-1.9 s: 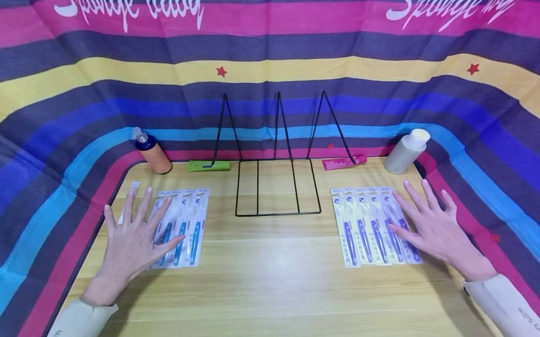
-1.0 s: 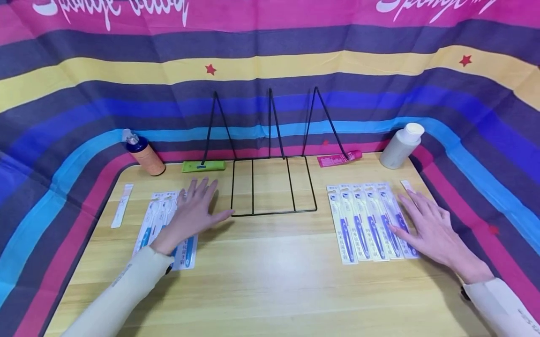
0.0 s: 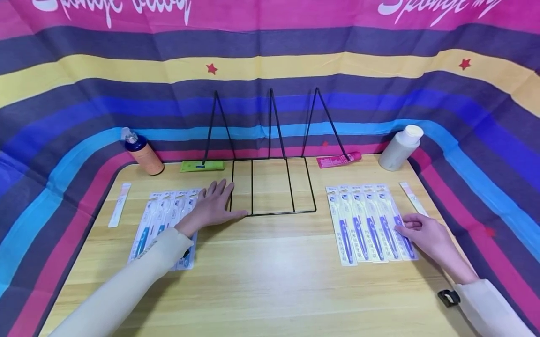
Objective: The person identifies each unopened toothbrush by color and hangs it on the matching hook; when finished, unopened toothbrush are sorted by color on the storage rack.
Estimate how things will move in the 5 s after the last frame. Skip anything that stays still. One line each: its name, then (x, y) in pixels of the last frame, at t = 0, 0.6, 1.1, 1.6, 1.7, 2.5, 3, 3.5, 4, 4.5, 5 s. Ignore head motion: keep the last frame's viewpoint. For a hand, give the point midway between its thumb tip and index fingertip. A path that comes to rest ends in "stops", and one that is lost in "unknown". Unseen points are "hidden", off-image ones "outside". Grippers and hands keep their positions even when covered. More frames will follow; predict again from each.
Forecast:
packaged purple toothbrush: (399, 223) (401, 208) (348, 209) (305, 186) (300, 183) (281, 154) (273, 132) (271, 125) stops
right hand: (402, 225) (404, 212) (357, 215) (314, 198) (307, 194) (286, 162) (276, 140) (274, 132) (282, 130) (314, 145) (364, 171)

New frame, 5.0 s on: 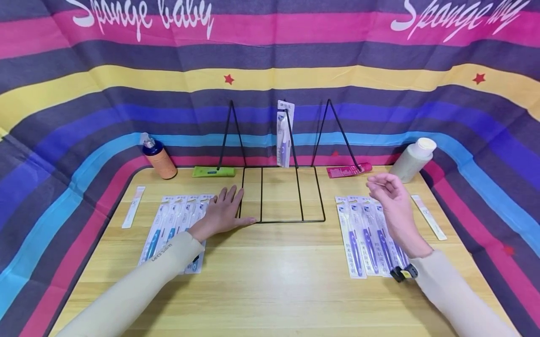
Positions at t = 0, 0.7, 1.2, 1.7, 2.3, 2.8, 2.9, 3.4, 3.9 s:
packaged purple toothbrush: (391, 235) (391, 235) (393, 235) (399, 235) (398, 224) (350, 213) (341, 208) (313, 189) (296, 184)
right hand: (375, 181) (401, 228) (402, 243) (409, 241) (403, 231) (357, 222) (350, 220) (320, 205) (299, 200)

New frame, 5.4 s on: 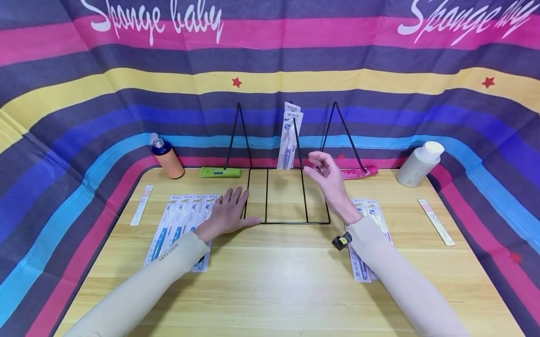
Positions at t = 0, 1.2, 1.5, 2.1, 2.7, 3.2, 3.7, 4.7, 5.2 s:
packaged purple toothbrush: (381, 222) (381, 222) (386, 240) (396, 242) (366, 231) (329, 198) (304, 190) (293, 154) (293, 156)
right hand: (308, 161) (389, 221) (391, 235) (399, 236) (365, 229) (333, 207) (308, 200) (302, 167) (334, 178)

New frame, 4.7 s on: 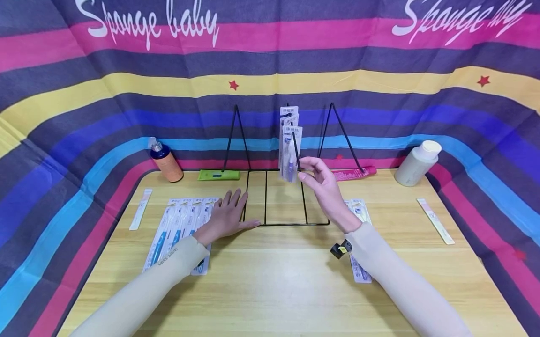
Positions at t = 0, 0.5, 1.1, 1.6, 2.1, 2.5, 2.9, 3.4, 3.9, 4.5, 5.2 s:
packaged purple toothbrush: (362, 214) (362, 214) (362, 214) (371, 238) (383, 240) (371, 232) (345, 224) (330, 200) (311, 191) (298, 176) (291, 166)
right hand: (300, 168) (332, 179) (369, 215) (375, 242) (386, 238) (374, 230) (350, 225) (336, 207) (317, 204) (299, 189) (310, 184)

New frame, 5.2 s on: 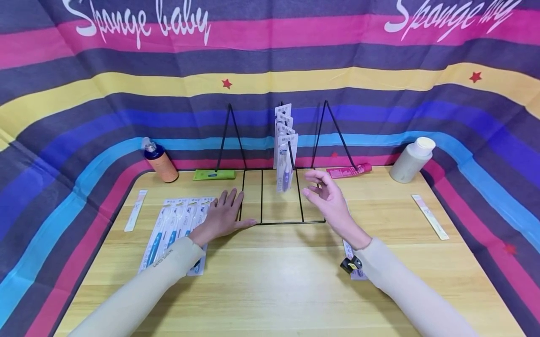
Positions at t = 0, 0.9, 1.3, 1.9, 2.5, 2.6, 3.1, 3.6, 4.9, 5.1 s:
packaged purple toothbrush: (352, 251) (352, 251) (350, 239) (351, 239) (324, 217) (321, 211) (303, 191) (291, 181) stops
right hand: (305, 183) (355, 230) (355, 241) (353, 237) (329, 222) (327, 218) (308, 200) (295, 188) (318, 206) (319, 206)

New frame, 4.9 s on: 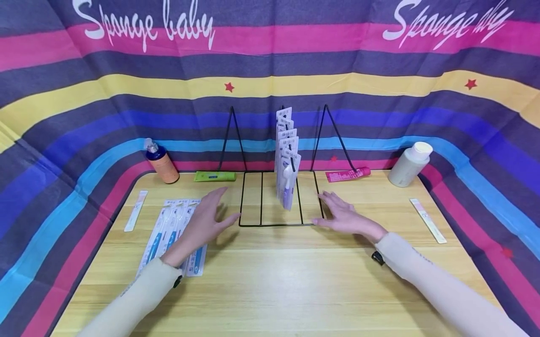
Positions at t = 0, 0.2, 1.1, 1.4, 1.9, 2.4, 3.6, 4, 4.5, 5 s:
packaged blue toothbrush: (155, 239) (155, 239) (155, 239) (157, 241) (152, 241) (166, 215) (222, 192) (228, 160) (233, 138) (235, 137)
left hand: (229, 201) (206, 202) (151, 227) (153, 232) (147, 229) (157, 209) (214, 197) (222, 166) (228, 143) (216, 154)

